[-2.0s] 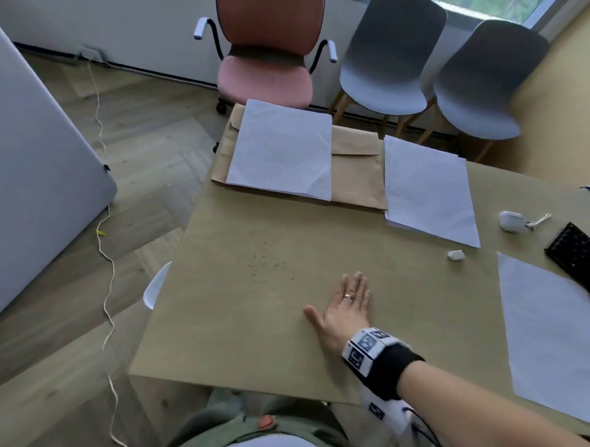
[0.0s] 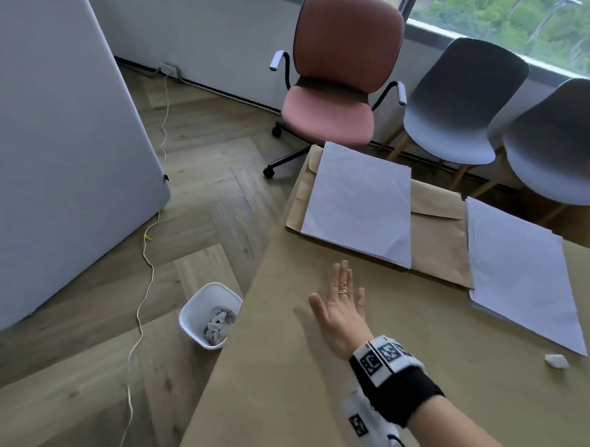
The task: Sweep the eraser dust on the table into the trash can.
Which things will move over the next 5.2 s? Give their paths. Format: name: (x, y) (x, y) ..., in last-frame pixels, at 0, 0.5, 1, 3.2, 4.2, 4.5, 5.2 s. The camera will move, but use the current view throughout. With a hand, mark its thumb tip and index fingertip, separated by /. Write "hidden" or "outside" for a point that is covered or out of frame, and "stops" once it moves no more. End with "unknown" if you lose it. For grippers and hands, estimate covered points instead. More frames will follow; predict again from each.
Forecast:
small white plastic trash can: (210, 315) (210, 315) hidden hidden (201, 309) stops

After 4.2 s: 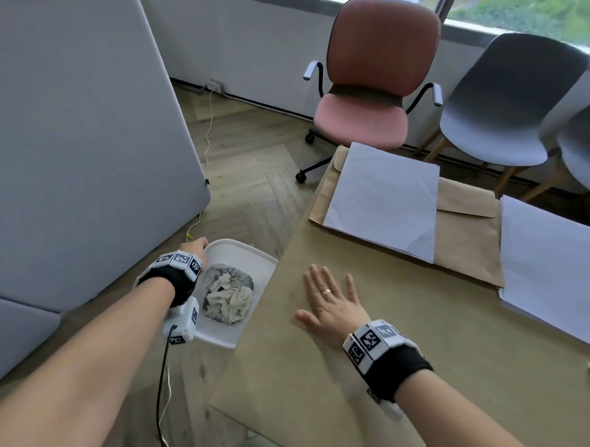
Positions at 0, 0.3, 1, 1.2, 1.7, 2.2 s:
left hand: (202, 255)/(204, 252) (207, 253)/(208, 247) (201, 253)/(204, 247) (200, 255)/(201, 248) (203, 255)/(202, 246) (191, 263)/(190, 254)
right hand: (298, 307)/(309, 268) (375, 357)/(423, 342) (279, 320)/(331, 300) (217, 303)/(261, 268) (255, 300)/(285, 265) (226, 333)/(282, 303)

